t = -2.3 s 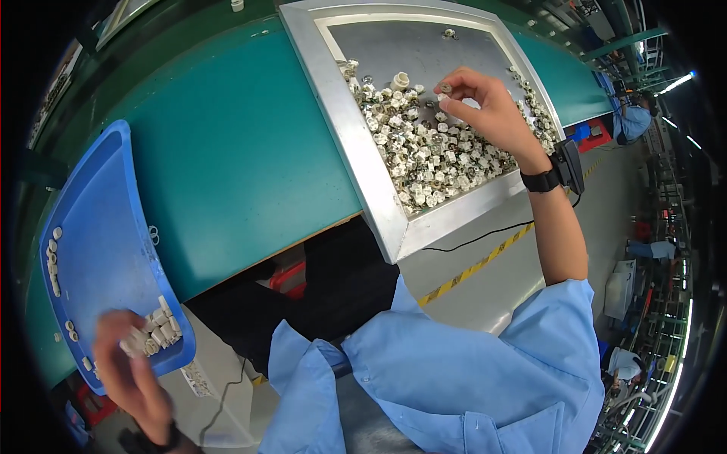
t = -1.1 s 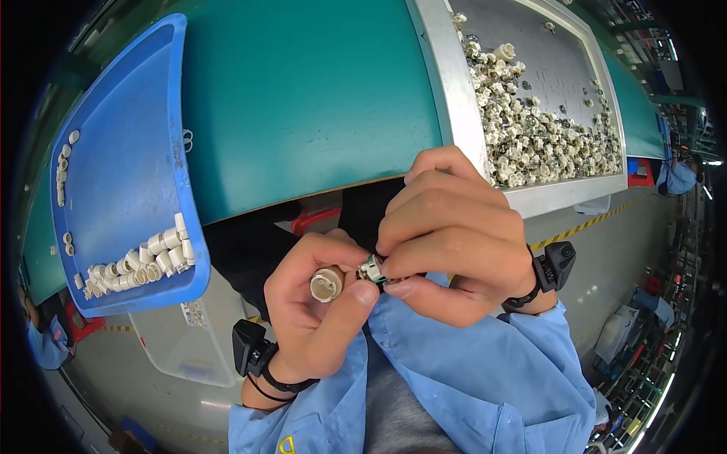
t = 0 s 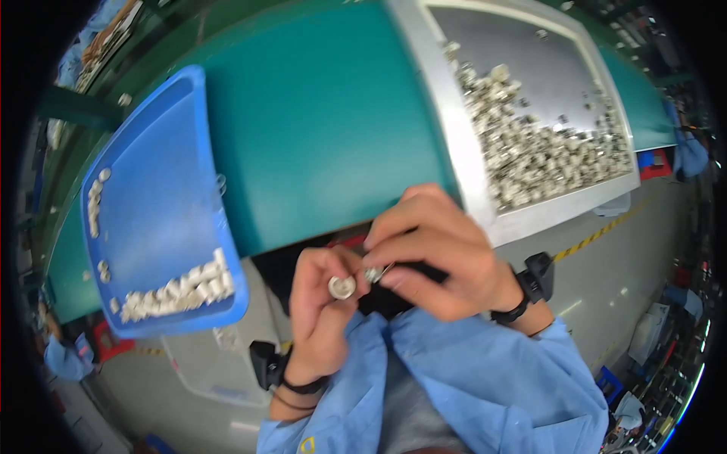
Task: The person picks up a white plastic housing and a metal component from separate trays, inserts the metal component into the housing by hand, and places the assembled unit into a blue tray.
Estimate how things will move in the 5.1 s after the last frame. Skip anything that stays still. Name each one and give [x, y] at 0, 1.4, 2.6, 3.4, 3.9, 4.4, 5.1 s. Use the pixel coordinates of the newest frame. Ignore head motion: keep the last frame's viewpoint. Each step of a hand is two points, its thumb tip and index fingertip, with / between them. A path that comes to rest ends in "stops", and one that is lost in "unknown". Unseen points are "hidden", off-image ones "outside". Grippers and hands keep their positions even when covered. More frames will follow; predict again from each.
white cylindrical plastic housing: [342, 287] [357, 273] [360, 266] [353, 256] [348, 253] [417, 308] [398, 317]
small metal and white insert: [374, 274] [365, 261] [357, 252] [350, 249] [347, 240] [432, 311] [397, 308]
left hand: [345, 303]/[340, 257] [333, 263]/[355, 243] [341, 261]/[375, 268] [334, 245]/[369, 256] [333, 247]/[366, 263] [415, 321]/[441, 301] [403, 334]/[424, 320]
right hand: [383, 278]/[372, 260] [384, 262]/[360, 250] [362, 265]/[357, 239] [360, 257]/[352, 231] [362, 263]/[358, 238] [436, 337]/[431, 314] [405, 325]/[404, 308]

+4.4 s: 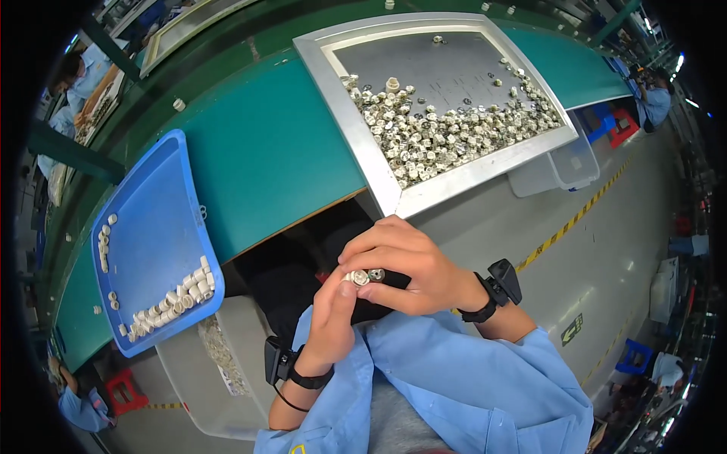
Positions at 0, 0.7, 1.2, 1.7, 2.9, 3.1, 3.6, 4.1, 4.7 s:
white cylindrical plastic housing: [357, 280] [342, 291] [306, 241] [297, 245] [351, 307] [408, 220] outside [403, 2] [403, 2]
small metal and white insert: [363, 276] [337, 279] [301, 236] [294, 238] [356, 299] [421, 211] [416, 52] outside outside
left hand: [343, 280]/[374, 270] [338, 295]/[362, 288] [302, 243]/[321, 240] [292, 240]/[310, 234] [336, 304]/[356, 304] [312, 308]/[323, 299] [132, 256]/[134, 258] [113, 217]/[111, 237] [114, 210]/[112, 209]
right hand: [364, 294]/[350, 269] [346, 294]/[333, 271] [314, 251]/[305, 228] [306, 250]/[298, 226] [363, 312]/[350, 290] [419, 220]/[418, 192] [405, 1]/outside [417, 7]/outside [405, 87]/[403, 74]

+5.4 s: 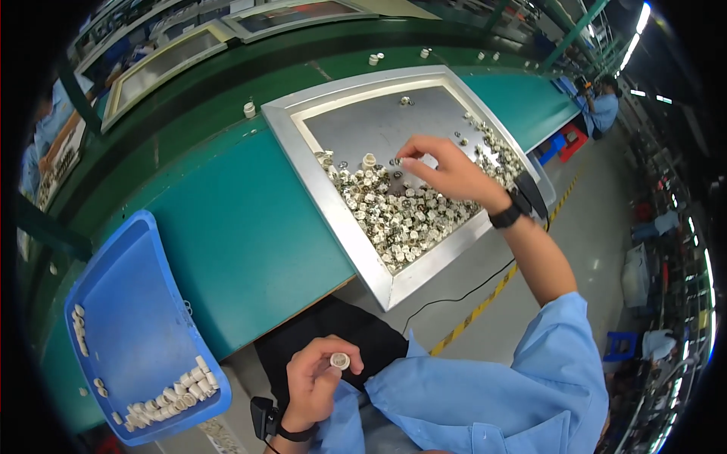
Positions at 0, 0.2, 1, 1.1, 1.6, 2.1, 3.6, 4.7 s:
white cylindrical plastic housing: [340, 361] [331, 339] [284, 322] [285, 324] [289, 330] [294, 330] [317, 326] [319, 325]
small metal and white insert: [406, 163] [377, 207] [301, 312] [298, 304] [305, 304] [308, 307] [321, 322] [317, 314]
left hand: [343, 366]/[350, 350] [345, 341]/[356, 323] [288, 315]/[307, 303] [287, 313]/[308, 302] [295, 311]/[312, 304] [307, 310]/[308, 307] [293, 302]/[322, 317] [290, 309]/[325, 296]
right hand: [407, 169]/[403, 162] [390, 216]/[379, 204] [311, 312]/[299, 302] [315, 304]/[307, 298] [319, 304]/[315, 294] [322, 313]/[304, 297] [340, 321]/[317, 314] [324, 329]/[311, 295]

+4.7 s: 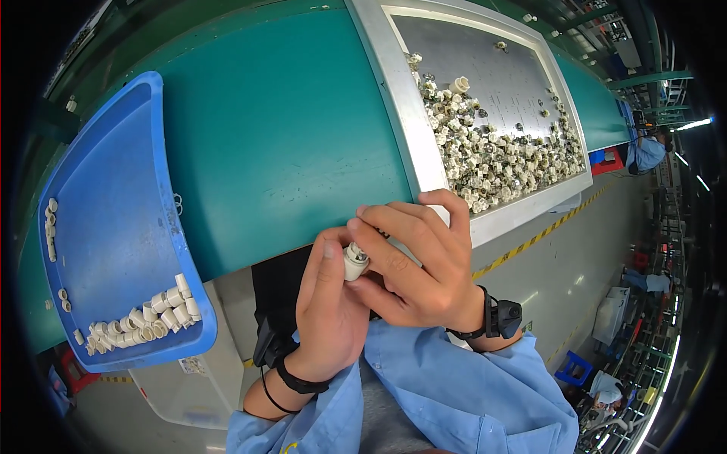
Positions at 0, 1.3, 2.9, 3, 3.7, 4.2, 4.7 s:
white cylindrical plastic housing: [353, 266] [378, 284] [357, 267] [361, 267] [337, 275] [305, 285] [303, 271]
small metal and white insert: [358, 252] [386, 275] [359, 253] [363, 253] [323, 266] [303, 273] [299, 260]
left hand: [322, 237]/[372, 229] [356, 266]/[397, 295] [326, 257]/[380, 272] [332, 259]/[384, 274] [333, 283]/[365, 274] [288, 282]/[323, 279] [285, 270]/[321, 274]
right hand: [358, 272]/[359, 225] [395, 284]/[390, 266] [372, 263]/[370, 237] [372, 264]/[371, 238] [348, 284]/[344, 259] [316, 290]/[314, 264] [310, 277]/[310, 248]

